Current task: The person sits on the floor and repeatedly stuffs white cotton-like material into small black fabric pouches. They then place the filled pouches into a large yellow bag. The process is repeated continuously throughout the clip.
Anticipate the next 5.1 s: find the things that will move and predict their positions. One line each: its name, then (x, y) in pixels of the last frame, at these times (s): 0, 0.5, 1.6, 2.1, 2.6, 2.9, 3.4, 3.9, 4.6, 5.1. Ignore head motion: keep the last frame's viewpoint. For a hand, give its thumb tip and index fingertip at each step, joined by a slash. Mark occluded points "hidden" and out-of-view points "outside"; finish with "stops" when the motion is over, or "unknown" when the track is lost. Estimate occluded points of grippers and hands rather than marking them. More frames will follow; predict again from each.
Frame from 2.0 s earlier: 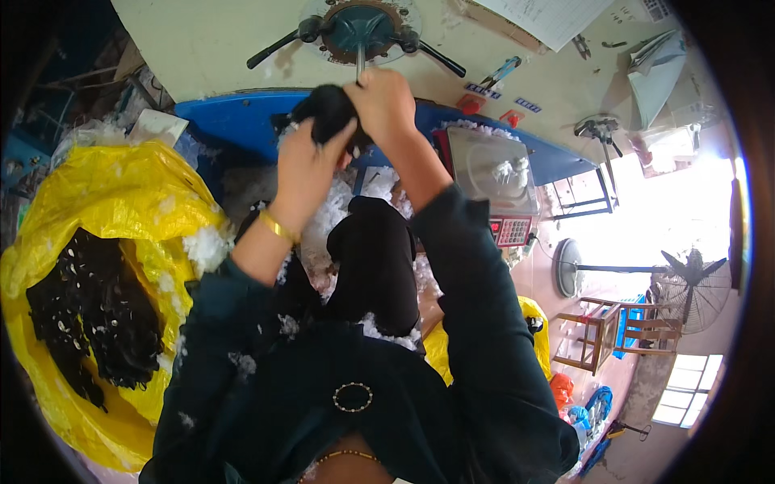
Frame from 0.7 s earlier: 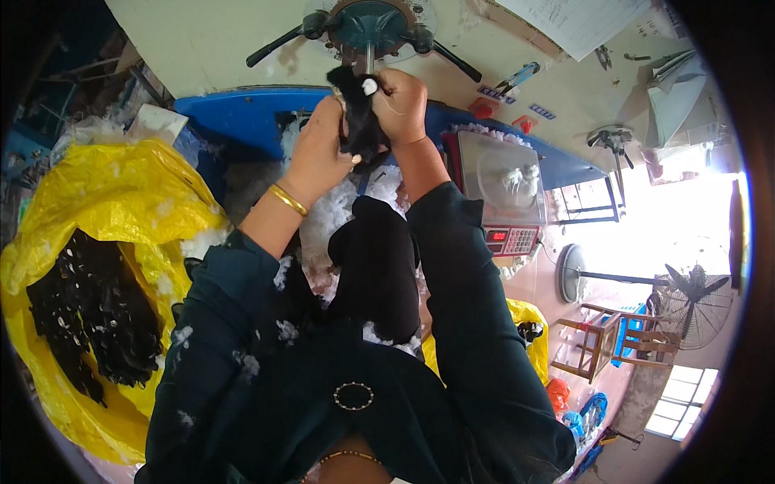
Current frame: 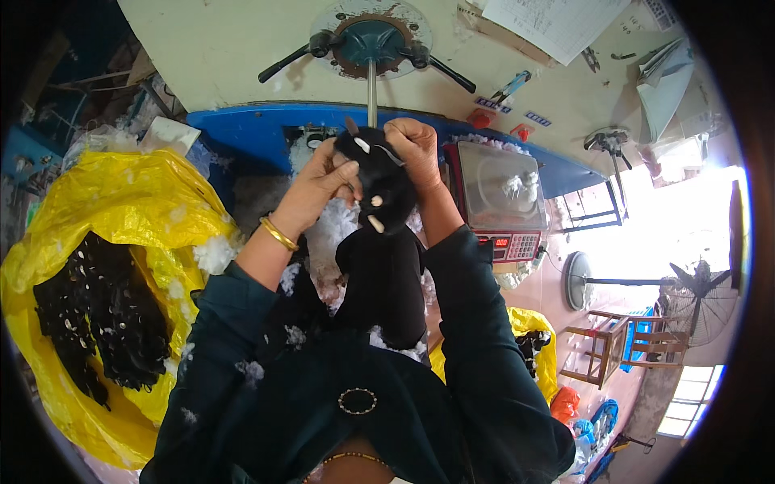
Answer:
black plush toy pouch: (380, 179) (375, 172) (354, 180) (386, 187) (518, 220) (511, 205) (499, 210) hidden hidden hidden
black plush toy pouch: hidden hidden hidden hidden hidden hidden (113, 258) (321, 244) (355, 248) (339, 236)
left hand: (353, 165)/(355, 146) (376, 182)/(356, 164) (343, 165)/(343, 157) (376, 190)/(364, 168) (144, 243)/(134, 245) (121, 257)/(108, 252) (123, 284)/(130, 255) (324, 297)/(323, 274) (328, 241)/(343, 220) (313, 214)/(330, 188)
right hand: (384, 134)/(395, 147) (371, 158)/(368, 140) (364, 138)/(360, 129) (373, 198)/(388, 133) (527, 200)/(523, 195) (548, 190)/(549, 199) (492, 207)/(500, 199) (506, 269)/(510, 253) (366, 246)/(338, 257) (333, 241)/(343, 226)

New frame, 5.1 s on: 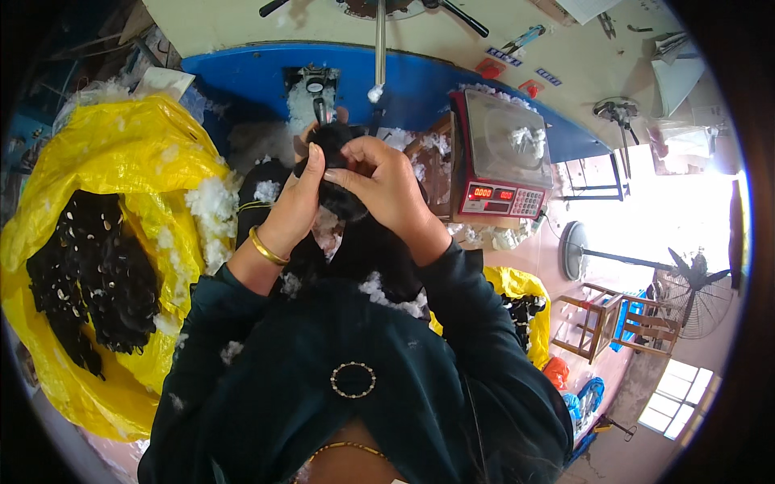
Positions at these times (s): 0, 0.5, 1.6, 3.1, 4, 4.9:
black plush toy pouch: (339, 169) (330, 179) (365, 80) (354, 57) (373, 62) (385, 116)
left hand: (312, 143)/(330, 120) (314, 144)/(332, 127) (338, 60)/(356, 82) (376, 63)/(370, 65) (353, 92)/(355, 79) (364, 97)/(364, 91)
right hand: (332, 175)/(343, 160) (334, 182)/(338, 181) (371, 51)/(391, 65) (369, 25)/(381, 37) (380, 35)/(391, 43) (396, 77)/(415, 90)

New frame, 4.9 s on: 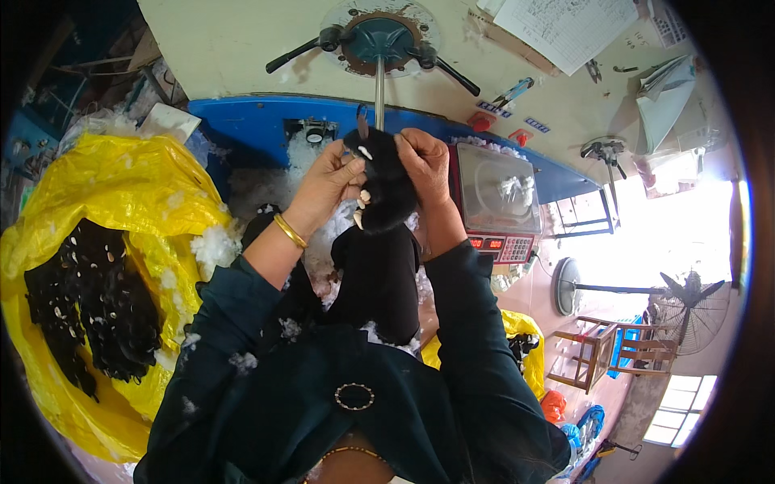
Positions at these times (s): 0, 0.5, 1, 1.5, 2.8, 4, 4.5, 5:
black plush toy pouch: (381, 179) (400, 152) (374, 164) (361, 158) (443, 270) hidden hidden hidden
black plush toy pouch: hidden hidden hidden hidden hidden (286, 233) (324, 224) (350, 219)
left hand: (362, 161)/(362, 154) (385, 157)/(360, 154) (385, 174)/(364, 158) (355, 162)/(344, 148) (312, 243)/(315, 222) (247, 222)/(239, 194) (302, 193)/(317, 170) (321, 165)/(356, 168)
right hand: (392, 142)/(409, 154) (410, 103)/(393, 104) (406, 118)/(391, 123) (377, 145)/(399, 116) (444, 269)/(445, 232) (284, 236)/(294, 212) (321, 206)/(326, 202) (345, 226)/(373, 222)

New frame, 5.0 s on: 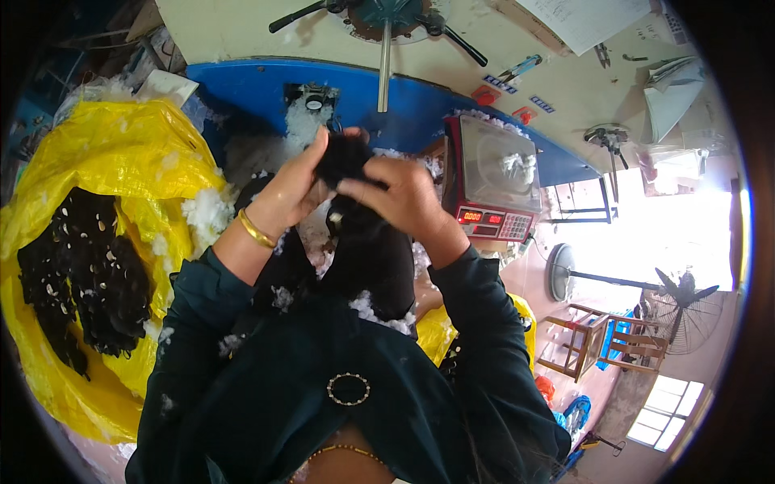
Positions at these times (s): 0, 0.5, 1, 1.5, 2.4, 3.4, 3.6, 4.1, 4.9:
black plush toy pouch: (349, 179) (376, 88) (366, 80) (356, 88) (374, 86) (382, 145) (378, 143) (396, 112) (357, 144)
left hand: (321, 122)/(357, 128) (384, 128)/(361, 107) (352, 72)/(357, 97) (371, 111)/(361, 104) (363, 118)/(351, 109) (364, 121)/(363, 113) (366, 127)/(357, 109) (403, 107)/(381, 98) (351, 119)/(348, 113)
right hand: (343, 186)/(373, 183) (375, 52)/(396, 63) (374, 42)/(386, 55) (370, 64)/(385, 73) (378, 72)/(392, 82) (385, 114)/(403, 120) (370, 124)/(388, 98) (407, 66)/(392, 60) (388, 90)/(371, 79)

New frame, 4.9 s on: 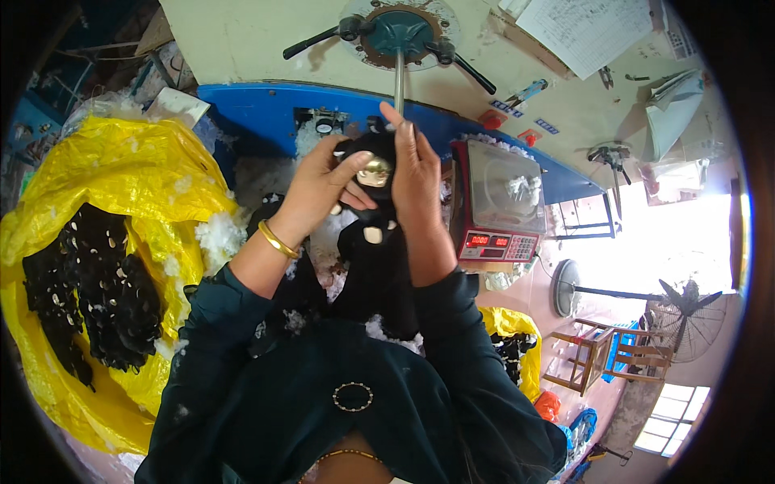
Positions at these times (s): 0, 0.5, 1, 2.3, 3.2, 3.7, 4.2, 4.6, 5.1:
black plush toy pouch: (373, 175) (391, 177) (392, 252) (480, 264) hidden hidden hidden hidden hidden
black plush toy pouch: hidden hidden hidden hidden (159, 235) (202, 231) (217, 228) (231, 240) (271, 221)
black plush toy pouch: hidden hidden hidden hidden hidden (194, 287) (204, 289) (203, 301) (154, 281)
wad of white stuffing: hidden hidden (378, 206) (214, 232) (220, 236) hidden hidden hidden hidden
left hand: (368, 151)/(364, 143) (388, 161)/(379, 148) (368, 221)/(368, 211) (248, 252)/(240, 243) (147, 247)/(140, 250) (182, 217)/(186, 218) (211, 268)/(198, 247) (204, 257)/(204, 259) (150, 241)/(134, 237)
right hand: (403, 123)/(386, 110) (395, 161)/(421, 115) (406, 266)/(408, 179) (476, 264)/(478, 249) (368, 237)/(359, 215) (226, 245)/(203, 243) (244, 238)/(222, 224) (258, 254)/(240, 237) (289, 236)/(279, 211)

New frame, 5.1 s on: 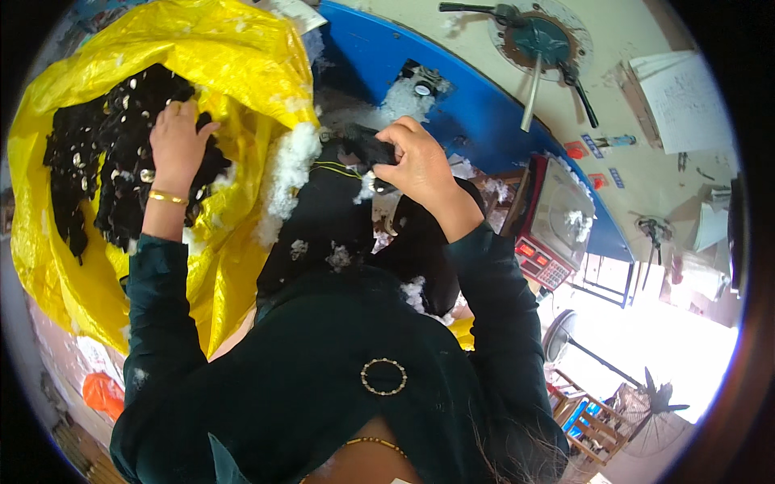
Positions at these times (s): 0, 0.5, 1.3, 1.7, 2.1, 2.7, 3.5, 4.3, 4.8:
black plush toy pouch: (367, 148) (396, 164) (513, 122) (510, 114) (504, 88) (498, 95) (497, 131) (495, 130) (495, 140)
black plush toy pouch: (206, 163) (209, 126) stops
left hand: (221, 121)/(203, 112) (405, 134)/(410, 118) (514, 135)/(501, 136) (497, 156)/(488, 129) (509, 100)/(504, 113) (517, 112)/(517, 111) (484, 122)/(492, 119) (504, 149)/(502, 125) (485, 129)/(480, 117)
right hand: (378, 169)/(379, 142) (385, 180)/(403, 176) (518, 83)/(527, 96) (521, 79)/(531, 93) (528, 57)/(530, 69) (519, 71)/(526, 91) (515, 98)/(521, 119) (524, 94)/(527, 111) (519, 111)/(521, 135)

